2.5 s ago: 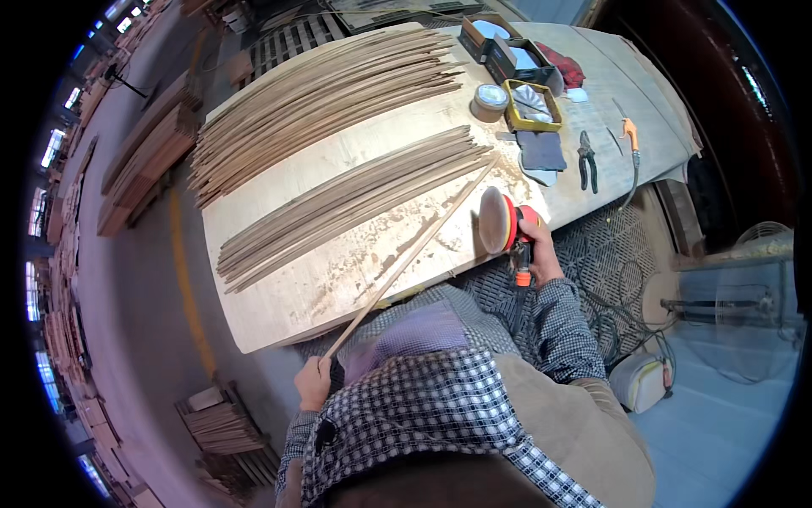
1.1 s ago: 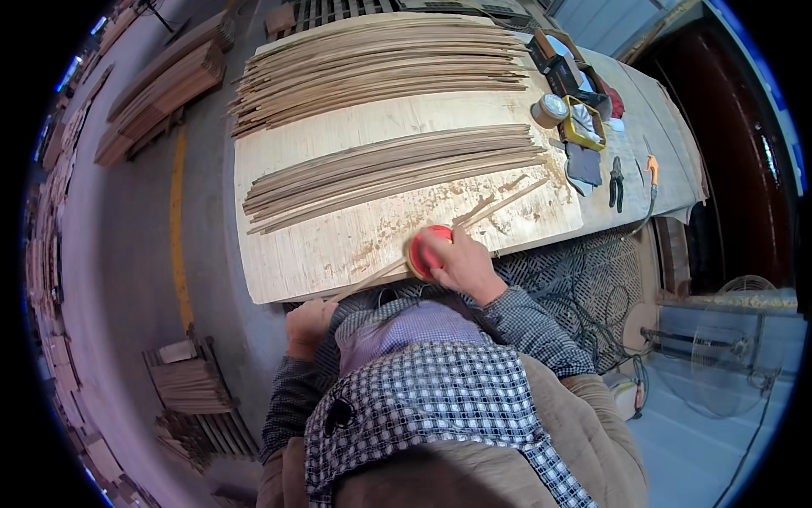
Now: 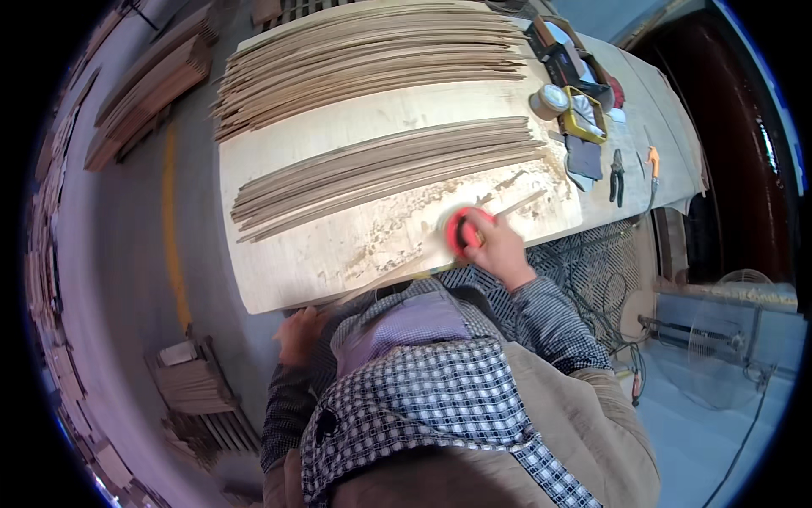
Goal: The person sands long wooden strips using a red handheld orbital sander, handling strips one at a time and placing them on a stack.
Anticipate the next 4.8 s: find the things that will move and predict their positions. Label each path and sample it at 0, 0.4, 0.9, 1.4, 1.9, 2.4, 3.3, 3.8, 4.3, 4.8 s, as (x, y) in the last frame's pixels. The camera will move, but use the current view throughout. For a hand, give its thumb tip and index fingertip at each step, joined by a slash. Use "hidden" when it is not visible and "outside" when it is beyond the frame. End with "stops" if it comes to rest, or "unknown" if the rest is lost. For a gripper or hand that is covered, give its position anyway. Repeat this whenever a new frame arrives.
red orbital sander: (469, 234) (518, 206) (486, 217) (490, 215) (513, 201) (410, 268) (477, 223) (451, 247) (516, 196) (463, 228)
left hand: (324, 314)/(313, 318) (329, 310)/(317, 309) (332, 307)/(320, 311) (319, 318)/(309, 325) (317, 313)/(306, 320) (339, 309)/(326, 315) (343, 309)/(329, 317) (333, 315)/(323, 322) (324, 320)/(329, 313) (331, 315)/(330, 313)
right hand: (467, 249)/(466, 213) (525, 209)/(534, 185) (490, 228)/(488, 205) (493, 220)/(493, 200) (513, 203)/(516, 185) (420, 282)/(403, 262) (480, 242)/(480, 202) (456, 262)/(447, 232) (515, 198)/(514, 186) (464, 237)/(461, 216)

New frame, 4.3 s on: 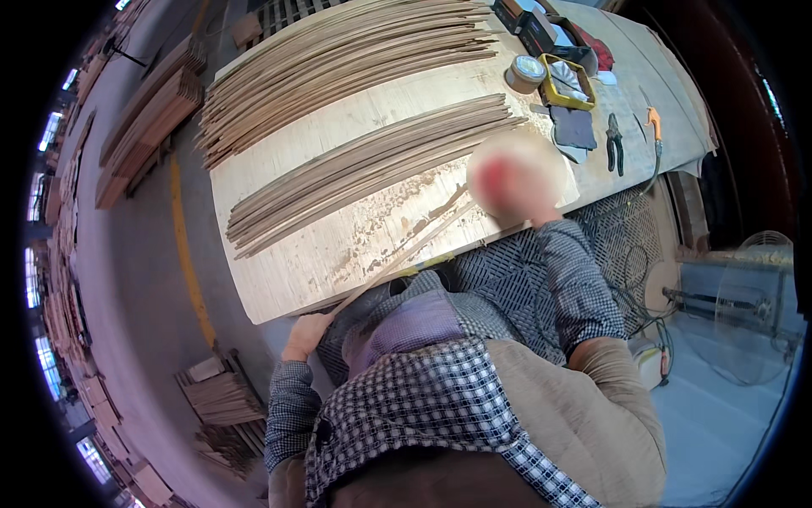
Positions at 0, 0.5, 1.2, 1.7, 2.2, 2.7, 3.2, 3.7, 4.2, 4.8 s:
red orbital sander: (500, 178) (445, 219) (387, 262) (489, 192) (500, 175) (409, 242) (464, 195) (479, 182) (404, 244) (492, 179)
left hand: (326, 325)/(331, 318) (332, 320)/(331, 318) (332, 319)/(324, 324) (331, 318)/(321, 325) (329, 320)/(317, 327) (330, 312)/(322, 322) (324, 319)/(315, 329) (322, 320)/(315, 331) (335, 311)/(338, 312) (331, 311)/(319, 317)
right hand: (498, 180)/(497, 167) (447, 228)/(440, 208) (395, 278)/(375, 263) (482, 206)/(479, 184) (507, 191)/(505, 156) (413, 258)/(395, 241) (470, 209)/(461, 183) (481, 182)/(478, 169) (412, 257)/(392, 239) (492, 181)/(492, 158)

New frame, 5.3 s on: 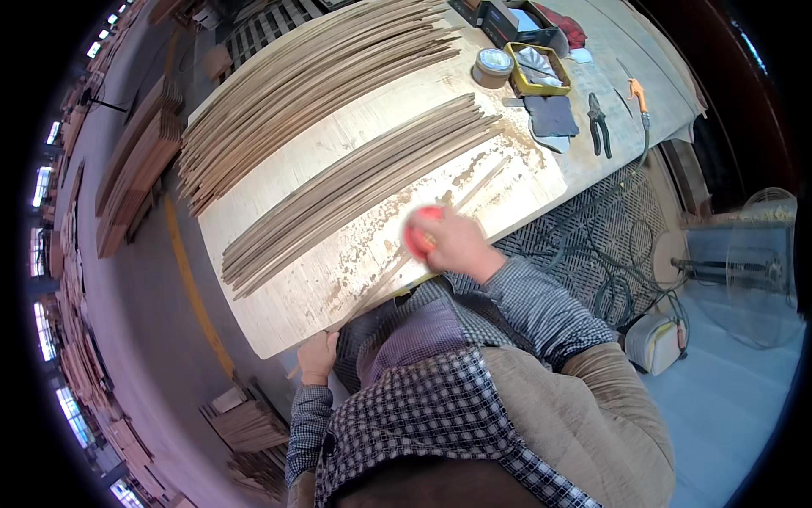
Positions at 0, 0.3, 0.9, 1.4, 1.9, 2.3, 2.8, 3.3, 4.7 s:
red orbital sander: (425, 232) (371, 292) (475, 173) (433, 223) (475, 190) (431, 243) (465, 203) (478, 191) (436, 218)
long thin wooden strip: (401, 263) (399, 262) (401, 261) (401, 265) (401, 270) (404, 283) (417, 283) (420, 287) (397, 276)
left hand: (336, 335)/(325, 340) (336, 335)/(325, 343) (332, 338)/(326, 345) (333, 340)/(330, 354) (334, 341)/(324, 347) (334, 347)/(324, 352) (326, 359)/(316, 362) (324, 363)/(314, 366) (346, 335)/(337, 342)
right hand: (431, 252)/(412, 226) (374, 314)/(353, 299) (477, 176)/(475, 169) (432, 235)/(428, 209) (478, 204)/(474, 179) (441, 260)/(426, 232) (470, 226)/(462, 187) (485, 211)/(477, 174) (450, 233)/(440, 192)

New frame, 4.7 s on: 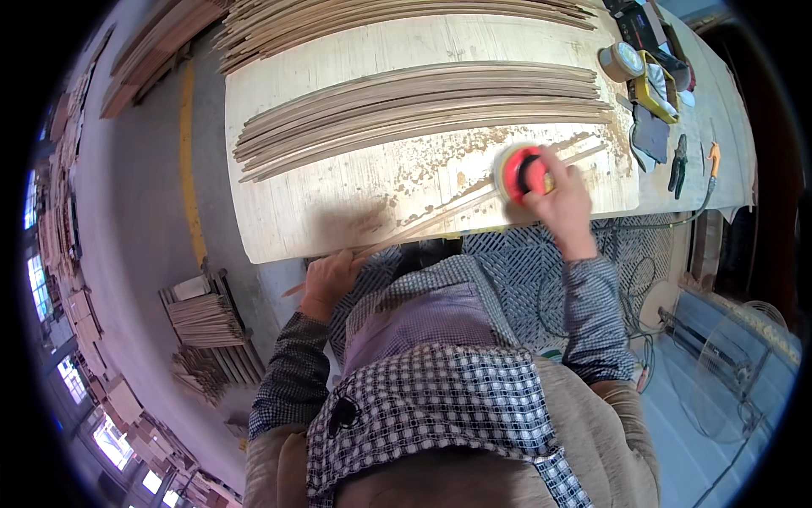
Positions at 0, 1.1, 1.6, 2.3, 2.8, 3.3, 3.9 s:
red orbital sander: (527, 174) (479, 211) (458, 213) (536, 172) (450, 215) (592, 157) (556, 177)
long thin wooden strip: (444, 213) (425, 213) (443, 208) (437, 205) (446, 203) (435, 205) (142, 316)
left hand: (362, 258)/(347, 263) (361, 253)/(349, 260) (356, 260)/(344, 264) (349, 261)/(337, 268) (342, 269)/(336, 278) (318, 284)/(307, 285) unknown
right hand: (534, 196)/(542, 150) (473, 226)/(458, 192) (455, 231)/(443, 195) (536, 190)/(539, 153) (443, 235)/(429, 212) (592, 166)/(604, 143) (559, 177)/(560, 162)

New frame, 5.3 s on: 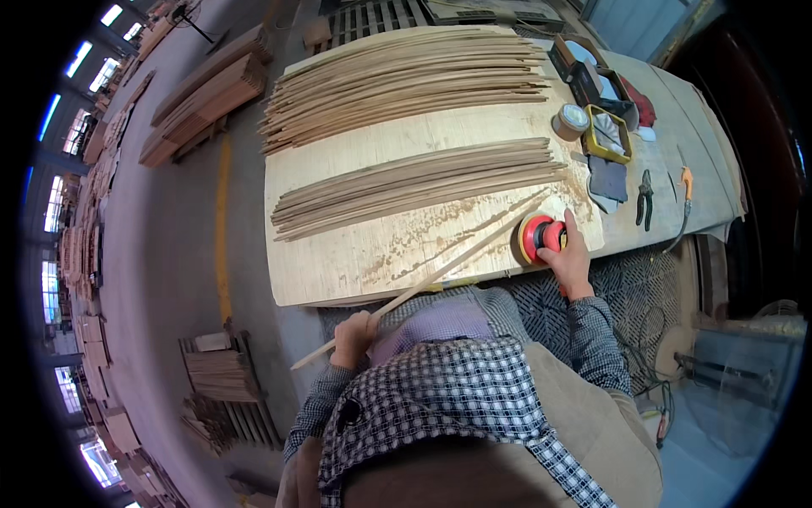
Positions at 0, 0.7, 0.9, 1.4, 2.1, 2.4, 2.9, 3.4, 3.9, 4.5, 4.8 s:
red orbital sander: (542, 237) (451, 268) (497, 243) (460, 268) (509, 243) (490, 253) (597, 227) (699, 185) (640, 165) (599, 148) (588, 159)
long thin wooden strip: (429, 279) (422, 285) (422, 285) (413, 291) (429, 284) (423, 283) (450, 272) (461, 279) (452, 311) (428, 295) (441, 292)
left hand: (373, 318)/(369, 322) (388, 309)/(380, 311) (380, 313)/(375, 313) (381, 313)/(374, 315) (368, 319)/(360, 321) (368, 316)/(359, 317) (376, 320)/(362, 327) (417, 357)/(407, 373) (438, 386)/(427, 401) (435, 374)/(431, 385) (422, 356)/(418, 365)
right hand: (543, 251)/(563, 207) (463, 275)/(451, 247) (495, 258)/(496, 220) (461, 281)/(451, 245) (511, 257)/(518, 220) (495, 267)/(499, 233) (596, 239)/(632, 214) (705, 188)/(702, 191) (654, 171)/(642, 168) (614, 154)/(605, 148) (593, 158)/(590, 152)

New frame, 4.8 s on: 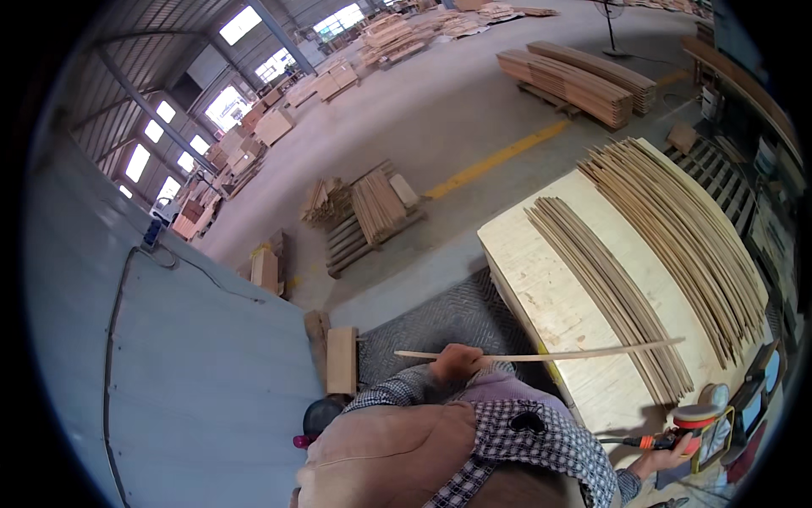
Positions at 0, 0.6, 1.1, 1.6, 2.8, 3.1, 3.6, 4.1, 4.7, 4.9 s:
red orbital sander: (689, 428) (615, 394) (598, 374) (632, 404) (612, 397) (631, 420) (588, 369) (581, 365) (630, 414) (611, 397)
left hand: (486, 360)/(475, 360) (516, 324)/(507, 318) (527, 331)/(523, 330) (526, 329)/(521, 325) (521, 333)/(513, 327) (524, 338)/(520, 332) (512, 322)/(509, 321) (512, 324)/(504, 319) (500, 315)/(489, 308) (501, 314)/(489, 307)
right hand: (691, 431)/(695, 427) (607, 399)/(646, 406) (590, 386)/(618, 366) (622, 411)/(654, 396) (602, 409)/(633, 388) (621, 419)/(653, 412) (576, 377)/(600, 360) (573, 376)/(592, 356) (617, 420)/(645, 407) (602, 409)/(628, 393)

